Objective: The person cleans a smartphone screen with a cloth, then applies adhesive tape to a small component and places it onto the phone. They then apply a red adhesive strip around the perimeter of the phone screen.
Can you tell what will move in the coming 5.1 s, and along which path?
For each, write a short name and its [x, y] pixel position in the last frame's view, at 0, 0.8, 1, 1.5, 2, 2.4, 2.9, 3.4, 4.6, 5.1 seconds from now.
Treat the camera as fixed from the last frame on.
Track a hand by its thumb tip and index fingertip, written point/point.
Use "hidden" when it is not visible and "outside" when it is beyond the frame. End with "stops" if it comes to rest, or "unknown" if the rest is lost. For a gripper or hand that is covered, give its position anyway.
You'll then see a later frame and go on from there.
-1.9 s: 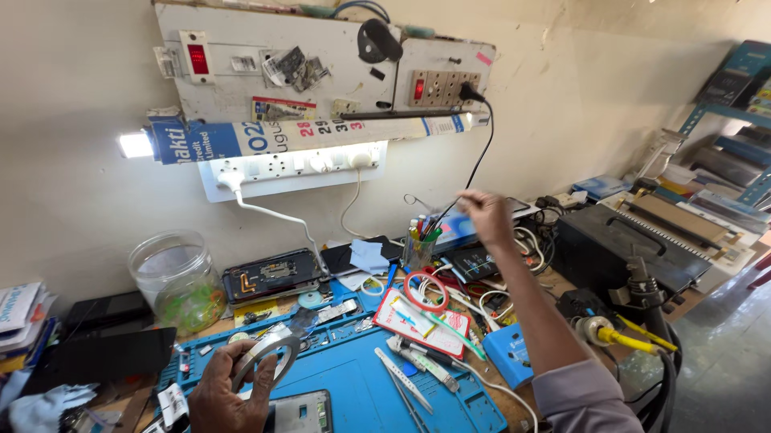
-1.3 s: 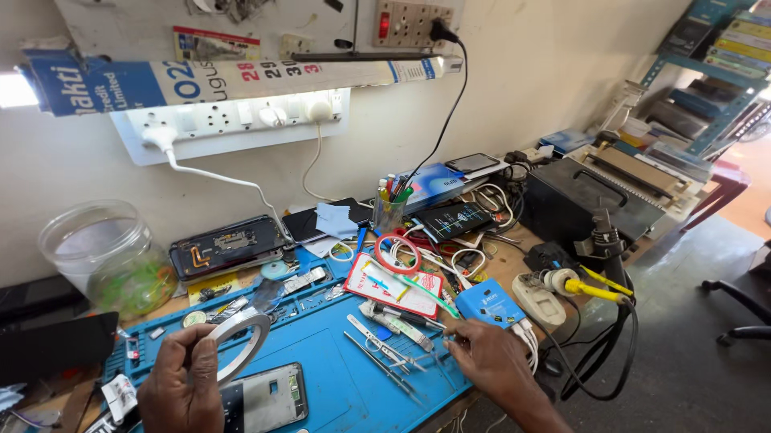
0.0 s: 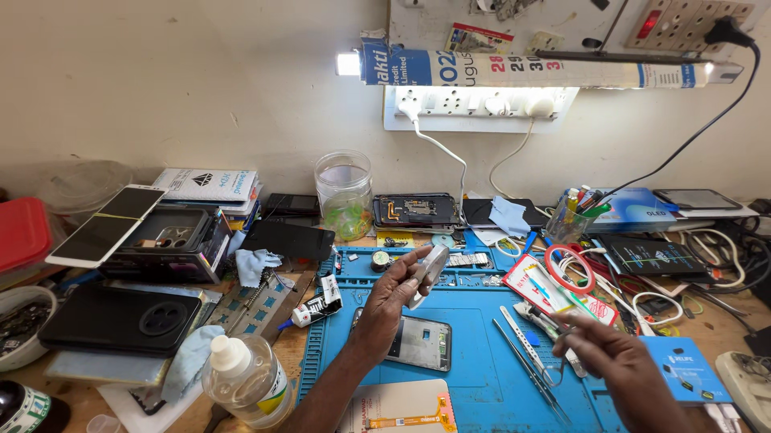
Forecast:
silver-white tape roll: [429, 272] [431, 275] [436, 274] [438, 276] [435, 274] [440, 284] [448, 293] [442, 296] [466, 327] [465, 328]
small steel scissors: [561, 343] [570, 360] [537, 368] [571, 375] [565, 367] [529, 352] [524, 346] [533, 335] [487, 334] [493, 336]
left hand: [415, 280]/[429, 251] [431, 287]/[434, 269] [434, 288]/[438, 269] [437, 286]/[437, 267] [438, 288]/[438, 264] [442, 297]/[445, 273] [448, 307]/[450, 285] [442, 308]/[442, 286] [464, 348]/[479, 308] [466, 331]/[478, 318]
right hand: [574, 344]/[559, 321] [579, 370]/[560, 345] [547, 389]/[531, 353] [568, 379]/[563, 363] [572, 407]/[542, 348] [531, 354]/[516, 340] [527, 355]/[526, 309] [525, 339]/[510, 333] [501, 378]/[503, 346] [502, 369]/[502, 348]

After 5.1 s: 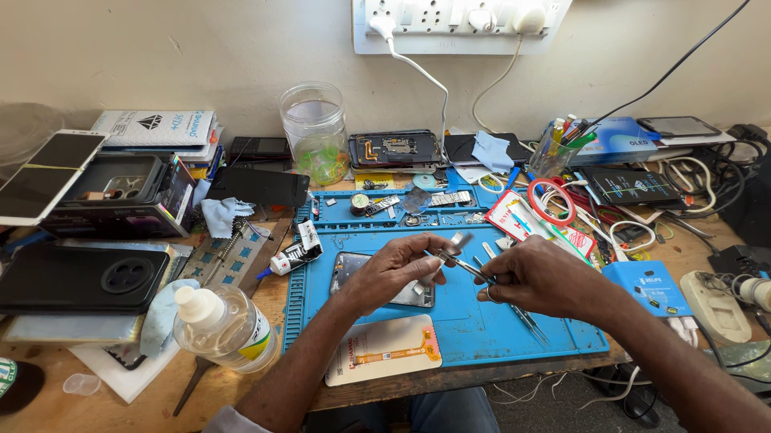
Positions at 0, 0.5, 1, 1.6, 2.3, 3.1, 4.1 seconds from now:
silver-white tape roll: [438, 261] [415, 207] [429, 230] [422, 218] [487, 177] [493, 191] [493, 191]
small steel scissors: [470, 269] [501, 279] [506, 280] stops
short strip of grey tape: hidden [441, 221] [465, 257] [524, 272] [517, 284] [507, 300] [477, 325]
left hand: [441, 265]/[454, 251] [422, 231]/[427, 231] [446, 256]/[450, 253] [438, 249]/[454, 214] [493, 202]/[504, 190] [502, 317]/[497, 286] [461, 331]/[465, 315]
right hand: [479, 302]/[479, 281] [509, 308]/[521, 276] [477, 273]/[477, 239] [541, 279]/[535, 274] [544, 289]/[546, 280] [517, 314]/[525, 300] [489, 337]/[494, 326]

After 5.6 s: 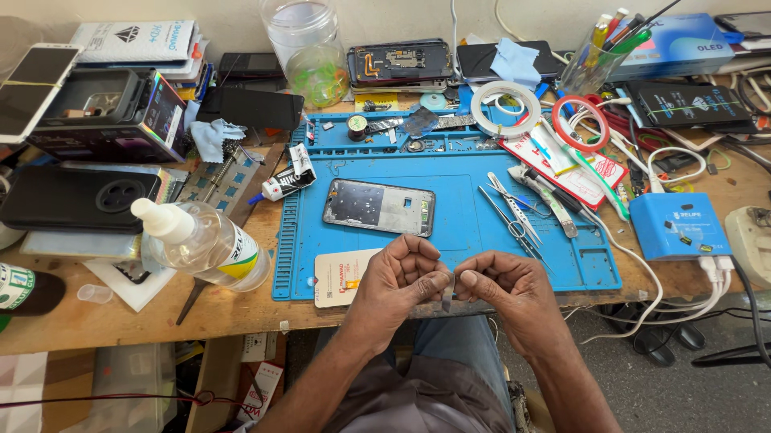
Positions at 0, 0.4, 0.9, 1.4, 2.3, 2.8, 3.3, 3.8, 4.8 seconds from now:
short strip of grey tape: [448, 292] [450, 307] [452, 313] [451, 318] [464, 284] [452, 293] [452, 307] [462, 305] [465, 302]
left hand: [443, 275]/[436, 257] [451, 286]/[444, 270] [452, 291]/[448, 276] [452, 296]/[448, 281] [448, 292]/[447, 277] [459, 292]/[459, 286] [461, 299]/[457, 289] [457, 301]/[459, 295] [459, 309]/[459, 299]
right hand: [467, 277]/[461, 274] [468, 284]/[464, 286] [471, 288]/[467, 289] [469, 294]/[464, 295] [476, 282]/[484, 262] [480, 284]/[478, 275] [480, 290]/[469, 288] [475, 301]/[473, 296] [477, 301]/[468, 303]

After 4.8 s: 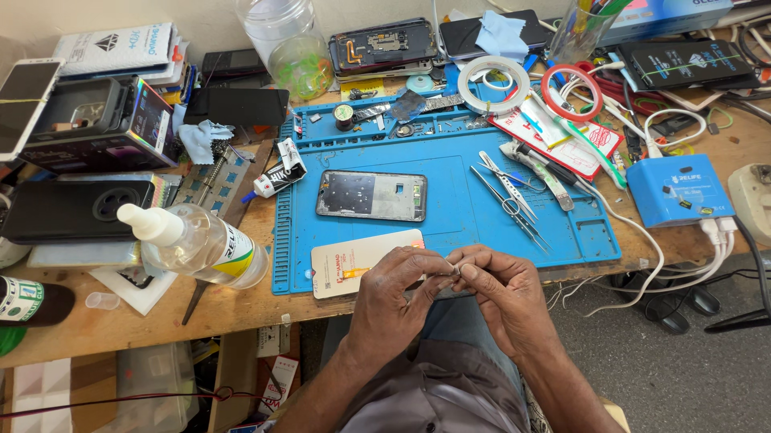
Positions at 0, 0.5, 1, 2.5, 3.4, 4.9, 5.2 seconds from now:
short strip of grey tape: [454, 272] [455, 277] [457, 280] [453, 278] [442, 292] [433, 276] [430, 278]
white tape backing strip: hidden hidden hidden hidden [451, 267] [559, 239] [559, 239]
left hand: [447, 278]/[447, 268] [447, 282]/[449, 270] [450, 284]/[451, 272] [453, 290]/[449, 276] [439, 287]/[441, 286] [419, 273]/[417, 274] [420, 276]/[417, 280]
right hand: [468, 270]/[459, 273] [470, 272]/[462, 276] [470, 274]/[463, 278] [468, 282]/[461, 282] [454, 288]/[459, 281] [466, 294]/[460, 289] [467, 283]/[453, 260]

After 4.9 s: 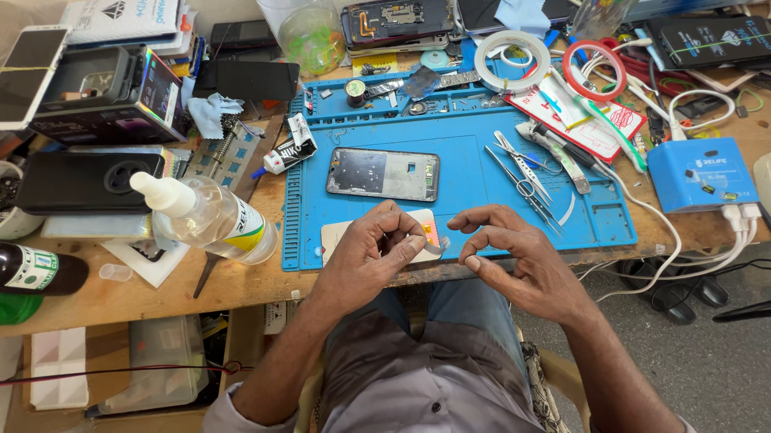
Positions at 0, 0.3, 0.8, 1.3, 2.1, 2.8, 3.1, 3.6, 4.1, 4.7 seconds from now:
short strip of grey tape: [437, 247] [434, 248] [442, 261] [441, 250] [481, 239] [481, 233] [491, 243] [513, 176] [417, 162] [392, 169]
phone screen with orange flex cable: [376, 239] [376, 239] [376, 239] [376, 239] [386, 245] [391, 248] [393, 251] [434, 203] [416, 207] [392, 216]
left hand: [423, 243]/[421, 245] [424, 246]/[421, 251] [423, 248]/[420, 253] [422, 247]/[416, 240] [412, 269]/[410, 206] [417, 268]/[413, 204] [429, 266]/[420, 197] [425, 178]/[427, 164] [411, 182]/[417, 142] [361, 167]/[387, 164]
right hand: [470, 265]/[463, 260] [471, 254]/[458, 230] [466, 272]/[458, 265] [460, 254]/[458, 250] [494, 249]/[487, 226] [492, 248]/[483, 225] [497, 247]/[487, 224] [526, 186]/[508, 156] [446, 177]/[424, 139] [412, 170]/[389, 127]

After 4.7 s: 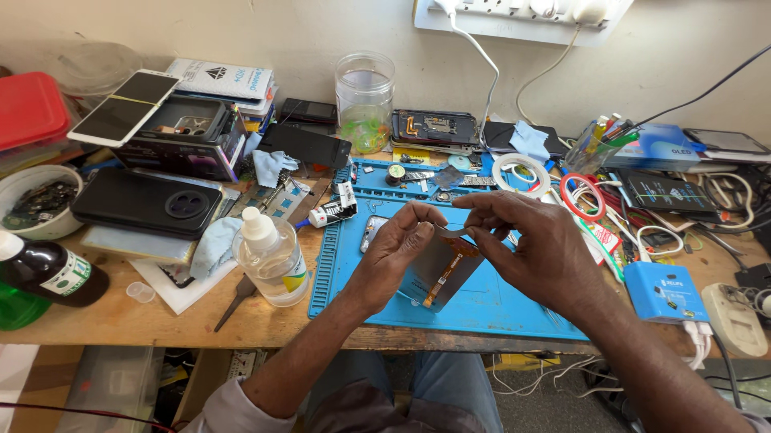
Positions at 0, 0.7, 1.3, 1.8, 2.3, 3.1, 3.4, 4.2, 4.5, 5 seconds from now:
short strip of grey tape: [453, 232] [468, 242] [467, 247] [469, 248] [474, 248] [478, 251] [478, 250] [481, 251] stops
phone screen with orange flex cable: [443, 271] [448, 275] [446, 281] [447, 281] [454, 283] [457, 286] [456, 285] [460, 287] stops
left hand: [427, 226]/[444, 228] [449, 231]/[445, 234] [448, 233]/[446, 242] [452, 233]/[448, 241] [458, 236]/[455, 241] [460, 236]/[458, 242] [458, 234]/[461, 242] [456, 239]/[465, 244] [469, 256]/[471, 245] [464, 240]/[471, 246]
right hand: [471, 235]/[459, 199] [491, 255]/[483, 240] [493, 261]/[490, 245] [492, 266]/[488, 247] [499, 268]/[496, 250] [502, 270]/[497, 252] [505, 271]/[500, 253] [512, 277]/[507, 258] [513, 280]/[508, 262] [518, 284]/[511, 264]

